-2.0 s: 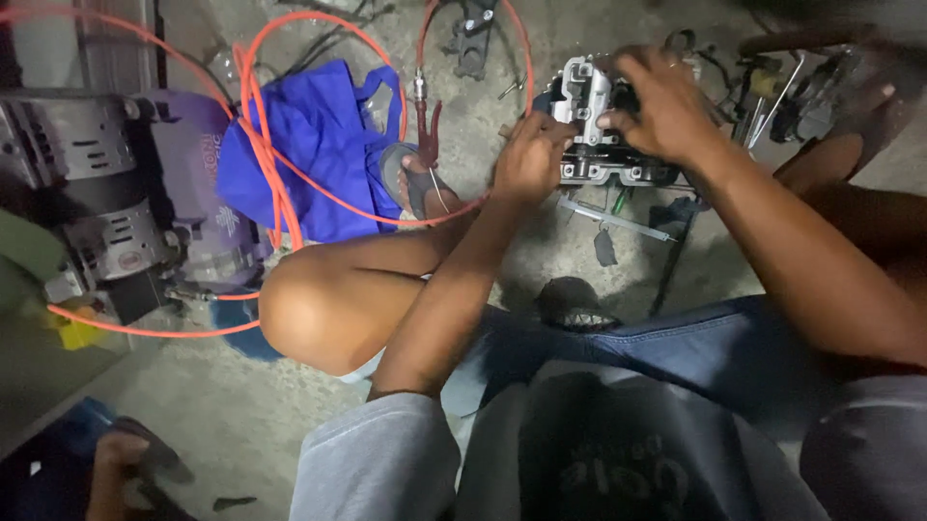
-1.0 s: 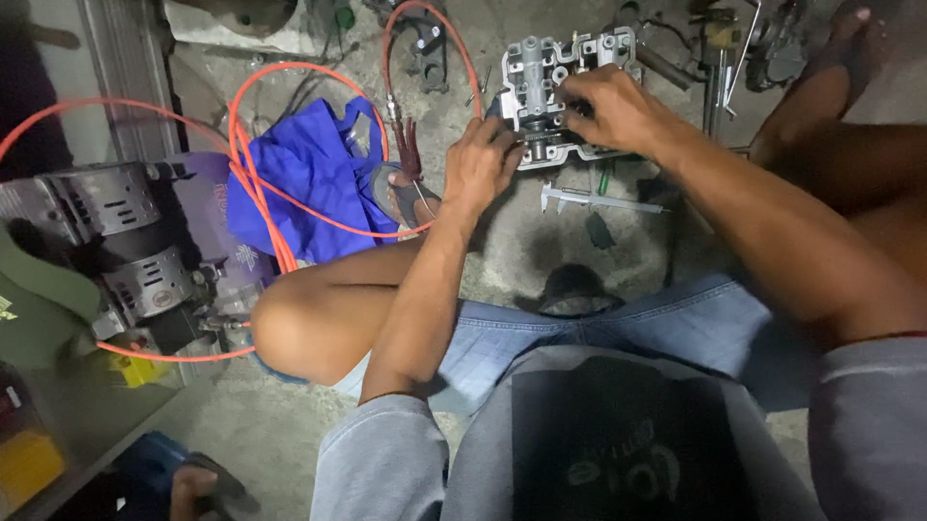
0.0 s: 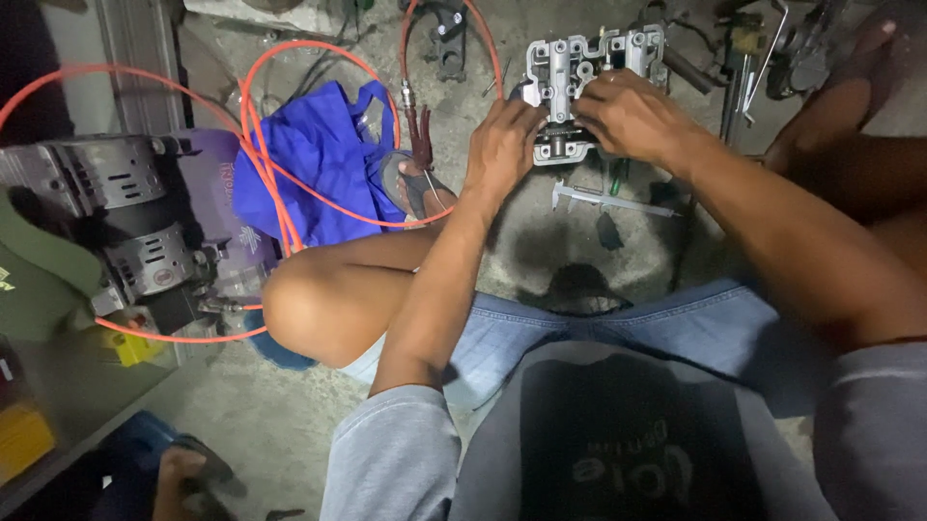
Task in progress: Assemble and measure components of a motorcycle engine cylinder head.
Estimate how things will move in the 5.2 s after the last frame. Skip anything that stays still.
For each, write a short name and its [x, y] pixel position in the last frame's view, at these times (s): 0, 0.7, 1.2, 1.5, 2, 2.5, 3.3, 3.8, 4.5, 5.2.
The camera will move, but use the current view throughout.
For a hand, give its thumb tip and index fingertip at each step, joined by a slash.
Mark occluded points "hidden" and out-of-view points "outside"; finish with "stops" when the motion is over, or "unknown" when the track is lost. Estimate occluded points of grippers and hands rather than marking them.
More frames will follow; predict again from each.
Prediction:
left hand: [536, 122]/[544, 114] [546, 127]/[547, 120] [549, 126]/[551, 117] [545, 122]/[551, 114] [543, 125]/[547, 115] [541, 120]/[541, 116] [540, 117]/[508, 106] [547, 91]/[516, 98] [549, 94]/[520, 101] [514, 80]/[525, 90]
right hand: [585, 132]/[574, 113] [571, 140]/[568, 48] [570, 136]/[555, 45] [575, 130]/[571, 40] [577, 130]/[573, 41] [579, 133]/[564, 38] [580, 118]/[559, 34] [592, 37]/outside [563, 68]/[585, 57] [582, 78]/[555, 55]

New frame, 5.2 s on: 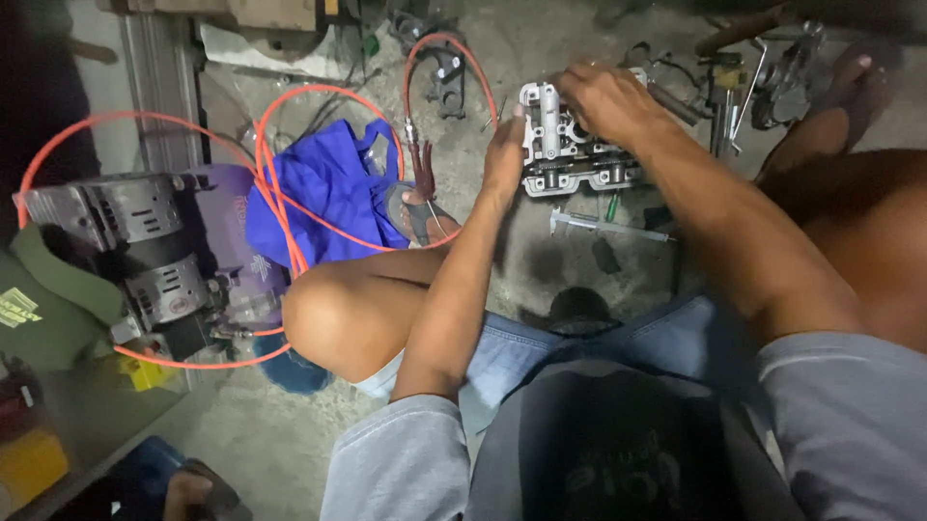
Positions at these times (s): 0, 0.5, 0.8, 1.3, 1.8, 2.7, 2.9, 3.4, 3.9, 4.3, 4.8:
silver camshaft holder cap: [550, 120] [624, 33] [603, 38] [597, 55] [582, 71] [576, 77] [568, 103] [563, 107] stops
aluminum motorcycle cylinder head: [584, 133] [582, 123] [587, 114] [591, 114] [586, 118] [591, 113] [592, 120] stops
left hand: [518, 107]/[528, 115] [558, 154]/[545, 144] [534, 156]/[547, 140] [526, 154]/[543, 140] [531, 150]/[549, 153] [554, 151]/[553, 133] [528, 133]/[534, 125] [536, 135]/[540, 132] [549, 143]/[548, 139] stops
right hand: [582, 103]/[556, 82] [647, 17]/[644, 0] [626, 38]/[625, 16] [621, 40]/[616, 23] [605, 56]/[602, 34] [602, 58]/[594, 32] [584, 79]/[579, 64] [579, 82]/[579, 66] [605, 100]/[575, 68] [600, 105]/[575, 69] [590, 94]/[570, 69]

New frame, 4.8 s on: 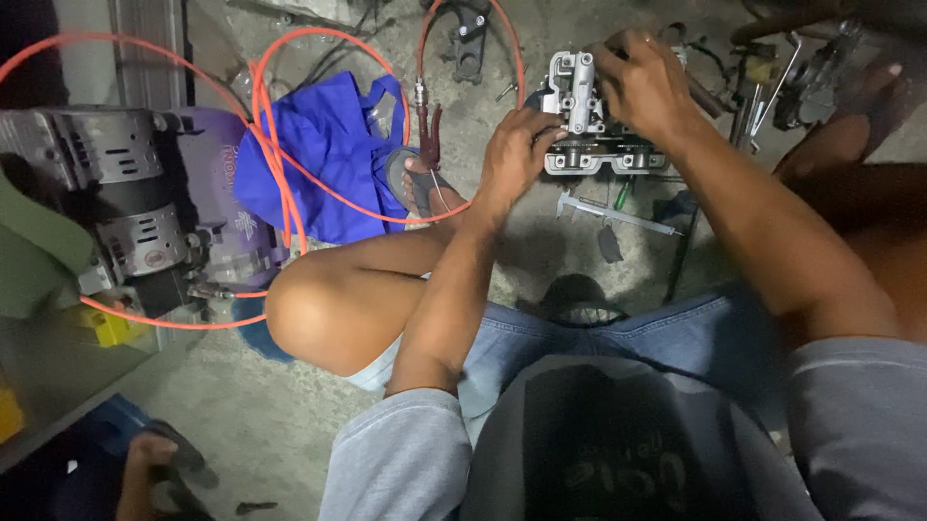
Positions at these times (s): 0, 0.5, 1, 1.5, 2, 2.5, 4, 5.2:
silver camshaft holder cap: [581, 94] [579, 92] [574, 82] [580, 83] [586, 81] [587, 89] [658, 67] [621, 62]
left hand: [561, 132]/[560, 124] [562, 126]/[555, 102] [541, 103]/[531, 85] [567, 102]/[541, 90] [571, 88]/[567, 92] [576, 94]/[565, 89] [542, 136]/[555, 133] [562, 137]/[565, 135]
right hand: [610, 80]/[594, 50] [587, 148]/[587, 50] [603, 132]/[589, 38] [609, 133]/[595, 38] [605, 147]/[614, 63] [608, 145]/[609, 66] [659, 97]/[664, 41] [614, 108]/[661, 22]

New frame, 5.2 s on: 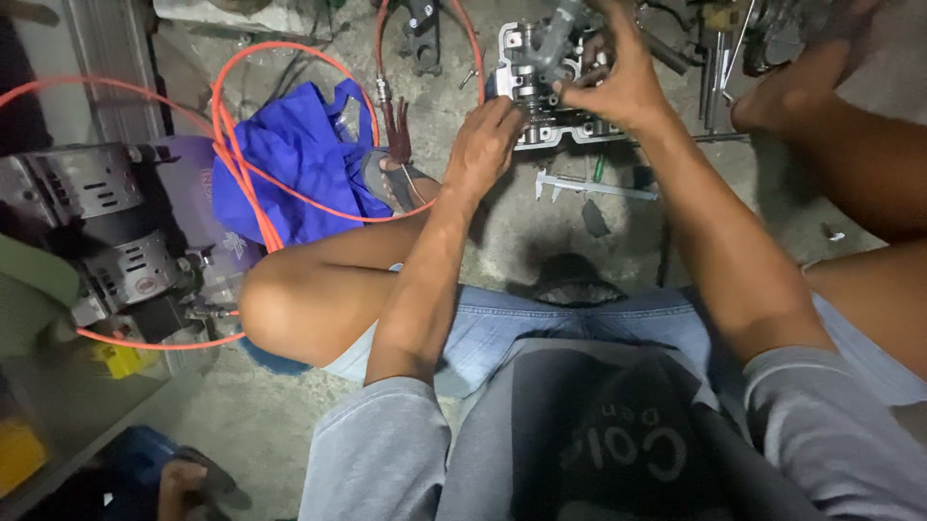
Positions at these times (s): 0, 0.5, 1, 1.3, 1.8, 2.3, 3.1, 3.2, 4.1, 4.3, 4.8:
silver camshaft holder cap: [558, 41] [540, 59] [545, 64] [545, 57] [540, 64] [546, 51] [545, 68] [545, 71] [542, 70] [549, 68] [573, 48]
left hand: [516, 123]/[519, 121] [532, 124]/[528, 117] [526, 108]/[524, 94] [517, 102]/[524, 93] [528, 107]/[525, 97] [524, 105]/[518, 89] [535, 115]/[526, 99] [539, 119]/[524, 100] [533, 113]/[522, 101] [538, 116]/[511, 78] [539, 121]/[508, 66]
right hand: [559, 87]/outside [559, 119]/[559, 17] [564, 116]/[568, 32] [564, 110]/[561, 16] [554, 111]/[553, 19] [554, 105]/[566, 3] [560, 124]/[568, 30] [563, 125]/[566, 33] [558, 124]/[555, 27] [561, 125]/[573, 26] [575, 84]/outside

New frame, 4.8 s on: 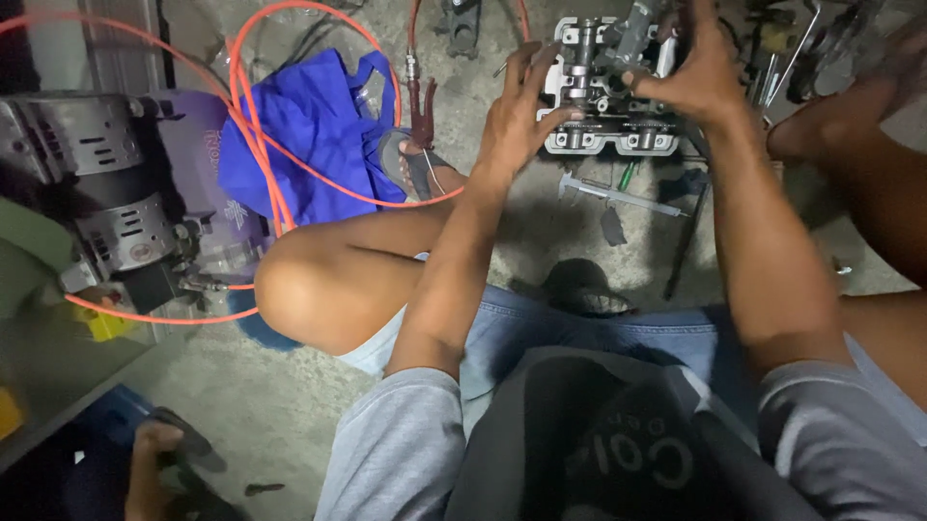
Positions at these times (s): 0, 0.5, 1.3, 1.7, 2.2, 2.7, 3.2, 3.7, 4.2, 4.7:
silver camshaft holder cap: [633, 36] [625, 42] [626, 22] [611, 31] [618, 17] [616, 20] [616, 24] [623, 21] [613, 27] [588, 63]
left hand: [583, 111]/[559, 47] [575, 106]/[565, 65] [557, 116]/[562, 109] [565, 117]/[558, 115] [577, 124]/[583, 110] [554, 124]/[572, 114] [542, 128]/[561, 122] [571, 125]/[571, 116] [566, 122]/[568, 113] [549, 130]/[545, 118]
right hand: [629, 76]/outside [621, 75]/[659, 6] [620, 55]/outside [610, 59]/outside [618, 47]/outside [615, 53]/outside [609, 59]/outside [617, 62]/outside [604, 82]/outside [595, 126]/[621, 17]

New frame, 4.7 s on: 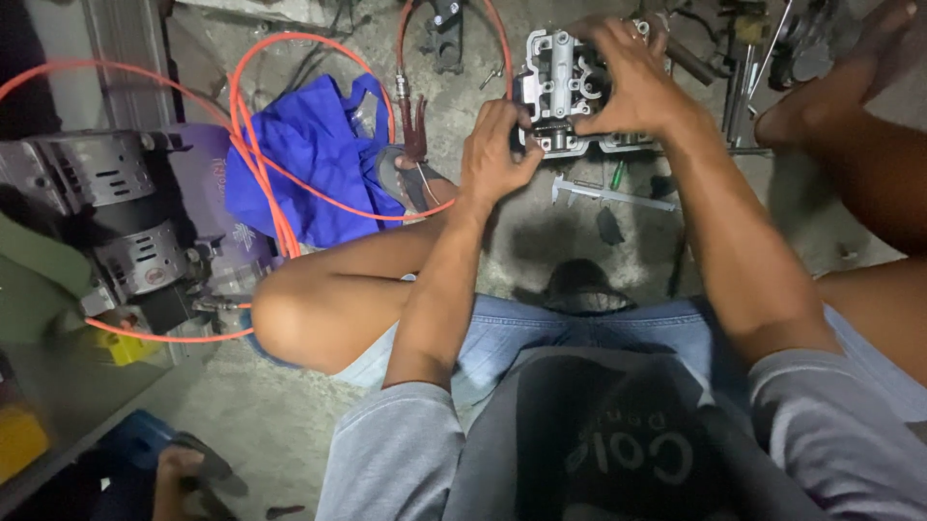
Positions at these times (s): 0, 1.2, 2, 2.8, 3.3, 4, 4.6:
left hand: [528, 141]/[522, 129] [540, 113]/[542, 104] [539, 115]/[544, 107] [541, 108]/[540, 100] [539, 107]/[538, 99] [536, 109]/[538, 96] [556, 70]/[508, 65]
right hand: [573, 133]/[588, 30] [577, 114]/[571, 37] [579, 119]/[551, 68] [578, 111]/[582, 98] [578, 105]/[579, 95] [592, 98]/[579, 93] [557, 96]/[567, 32]

